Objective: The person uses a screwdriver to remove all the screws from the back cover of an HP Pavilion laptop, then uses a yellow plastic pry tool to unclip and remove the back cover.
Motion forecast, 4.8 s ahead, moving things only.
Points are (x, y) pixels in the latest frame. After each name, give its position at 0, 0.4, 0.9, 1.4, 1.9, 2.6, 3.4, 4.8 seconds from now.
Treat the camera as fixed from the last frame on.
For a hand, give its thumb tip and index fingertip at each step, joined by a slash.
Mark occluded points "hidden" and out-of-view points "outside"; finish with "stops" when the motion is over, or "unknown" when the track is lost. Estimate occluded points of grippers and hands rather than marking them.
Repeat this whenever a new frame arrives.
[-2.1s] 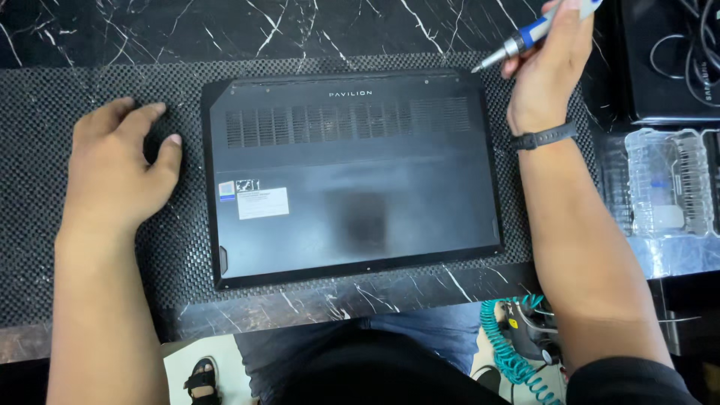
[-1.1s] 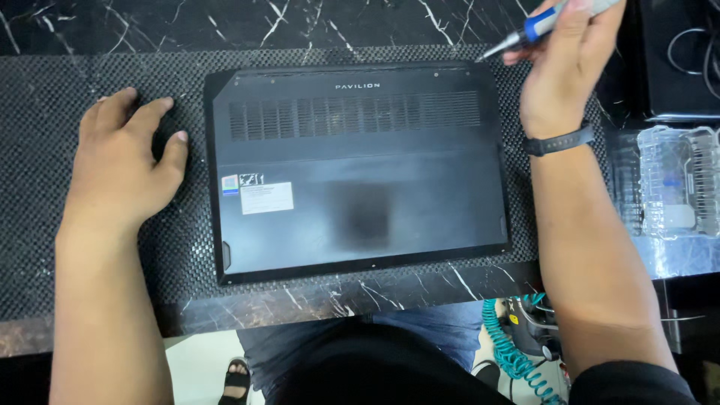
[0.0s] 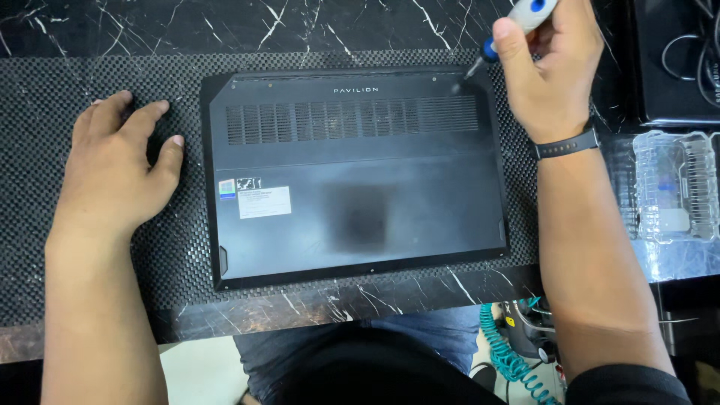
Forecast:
right hand: (502, 26)/(519, 33) (495, 21)/(535, 25) (494, 20)/(530, 21) (501, 34)/(503, 20) (514, 19)/outside (511, 22)/(536, 2) (521, 5)/outside (487, 54)/outside

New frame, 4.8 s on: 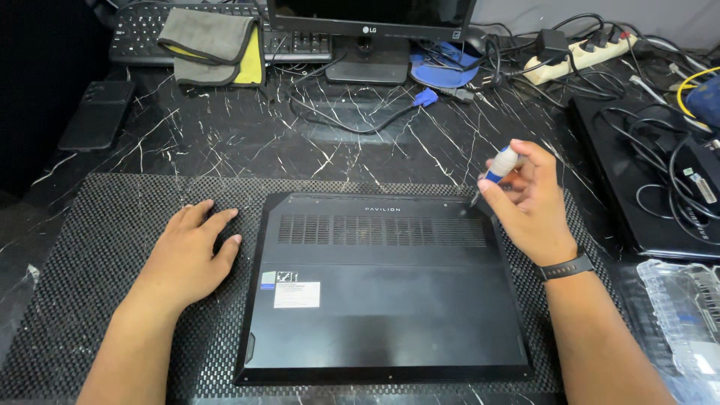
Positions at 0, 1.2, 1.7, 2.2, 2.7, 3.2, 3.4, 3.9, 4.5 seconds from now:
left hand: (235, 246)/(234, 218) (276, 223)/(276, 198) (492, 211)/(493, 190) (498, 203)/(496, 203) (499, 204)/(491, 191) (501, 202)/(482, 196) (484, 202)/(485, 201) (499, 218)/(491, 197) (496, 208)/(491, 194)
right hand: (485, 192)/(515, 148) (497, 198)/(472, 159) (492, 172)/(470, 147) (500, 188)/(480, 153) (485, 175)/(491, 137) (493, 179)/(493, 145) (503, 175)/(507, 136) (495, 178)/(503, 137) (492, 181)/(500, 140)

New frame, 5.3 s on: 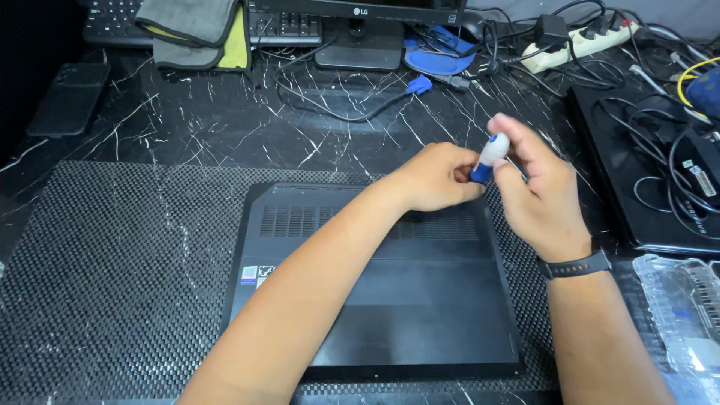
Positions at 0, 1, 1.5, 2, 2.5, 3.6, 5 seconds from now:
blue and white screwdriver: (487, 162) (509, 137) (418, 137) (418, 143) (414, 146) (435, 158) (437, 161)
left hand: (480, 197)/(478, 193) (513, 183)/(501, 169) (417, 176)/(414, 160) (419, 181)/(414, 165) (415, 184)/(412, 172) (432, 187)/(429, 177) (430, 187)/(426, 180)
right hand: (503, 166)/(497, 126) (513, 147)/(539, 100) (485, 200)/(463, 193) (477, 198)/(470, 192) (458, 192)/(472, 194) (469, 193)/(467, 186) (467, 202)/(471, 190)

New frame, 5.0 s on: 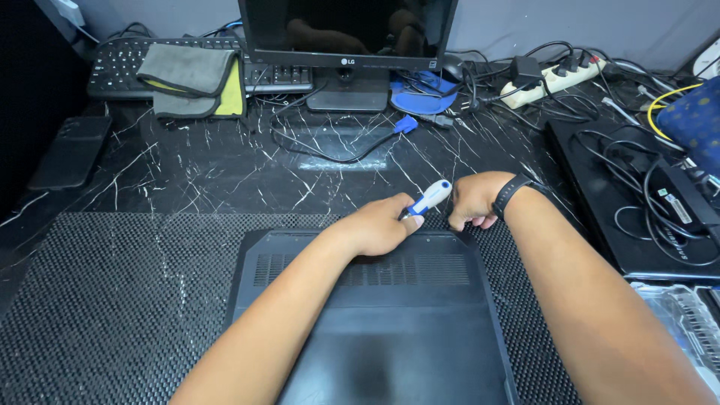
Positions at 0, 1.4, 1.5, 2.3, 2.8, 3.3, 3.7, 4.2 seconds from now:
left hand: (419, 227)/(416, 219) (428, 218)/(417, 207) (429, 217)/(417, 207) (429, 222)/(419, 212) (427, 219)/(417, 212) (427, 223)/(416, 219) (424, 220)/(411, 216) (421, 212)/(411, 218)
right hand: (458, 236)/(461, 223) (462, 234)/(460, 237) (462, 234)/(459, 236) (460, 243)/(454, 237) (459, 243)/(456, 241) (689, 330)/(669, 326) (507, 366)/(514, 306) outside/(441, 372)

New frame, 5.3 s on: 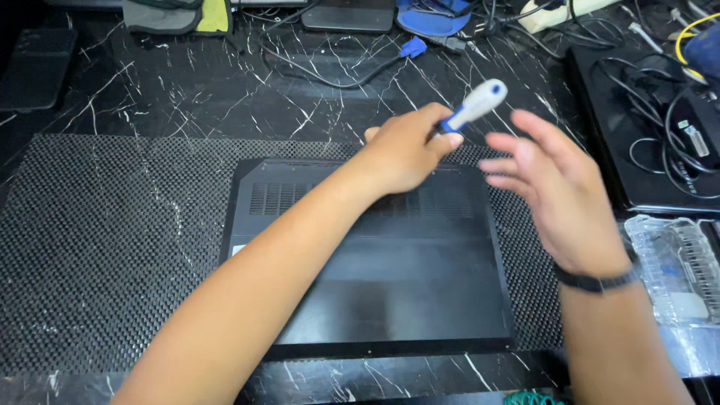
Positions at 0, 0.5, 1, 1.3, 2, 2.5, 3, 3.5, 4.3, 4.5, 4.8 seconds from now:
blue and white screwdriver: (467, 111) (472, 129) (469, 132) (454, 140) (452, 142) (468, 134) (464, 139) (469, 131) (460, 138) stops
left hand: (459, 142)/(455, 131) (401, 190)/(401, 155) (375, 190)/(376, 156) (380, 183)/(381, 157) (463, 175)/(440, 175) (469, 165)/(485, 139) (464, 166)/(466, 166) (469, 172)/(457, 158) (455, 167)/(455, 164) (477, 179)/(451, 158) (472, 177)/(454, 153)
right hand: (523, 151)/(518, 121) (477, 121)/(487, 94) (476, 128)/(486, 100) (456, 152)/(468, 110) (457, 143)/(447, 133) (477, 140)/(458, 128) (481, 138)/(454, 147) (457, 146)/(451, 115) (480, 137)/(444, 137) (460, 126)/(462, 129) (463, 129)/(465, 117)

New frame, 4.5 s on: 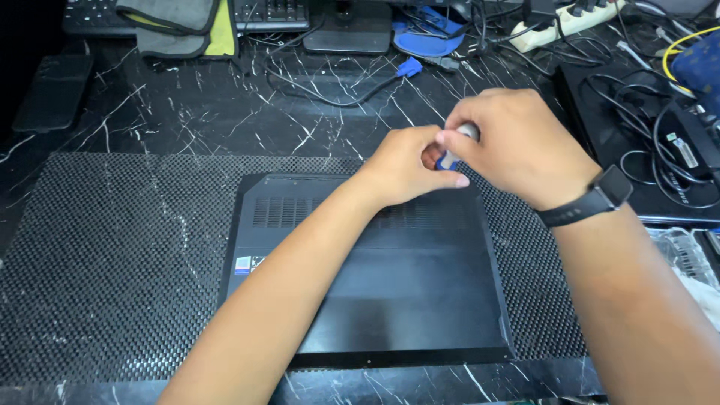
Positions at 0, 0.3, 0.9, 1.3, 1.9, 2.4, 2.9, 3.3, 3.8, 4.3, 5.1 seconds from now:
left hand: (466, 191)/(440, 171) (461, 189)/(444, 166) (466, 184)/(443, 178) (445, 181)/(447, 176) (440, 181)/(438, 178) (460, 188)/(440, 182) (452, 186)/(430, 173) (452, 187)/(451, 176) (451, 182)/(442, 182) (453, 185)/(441, 161) (460, 171)/(469, 139)
right hand: (446, 141)/(449, 144) (449, 144)/(452, 133) (444, 153)/(443, 138) (465, 162)/(424, 147) (463, 152)/(429, 132) (444, 147)/(433, 127) (427, 159)/(423, 126) (448, 150)/(448, 95) (459, 140)/(462, 91) (435, 199)/(448, 192) (436, 192)/(426, 170)

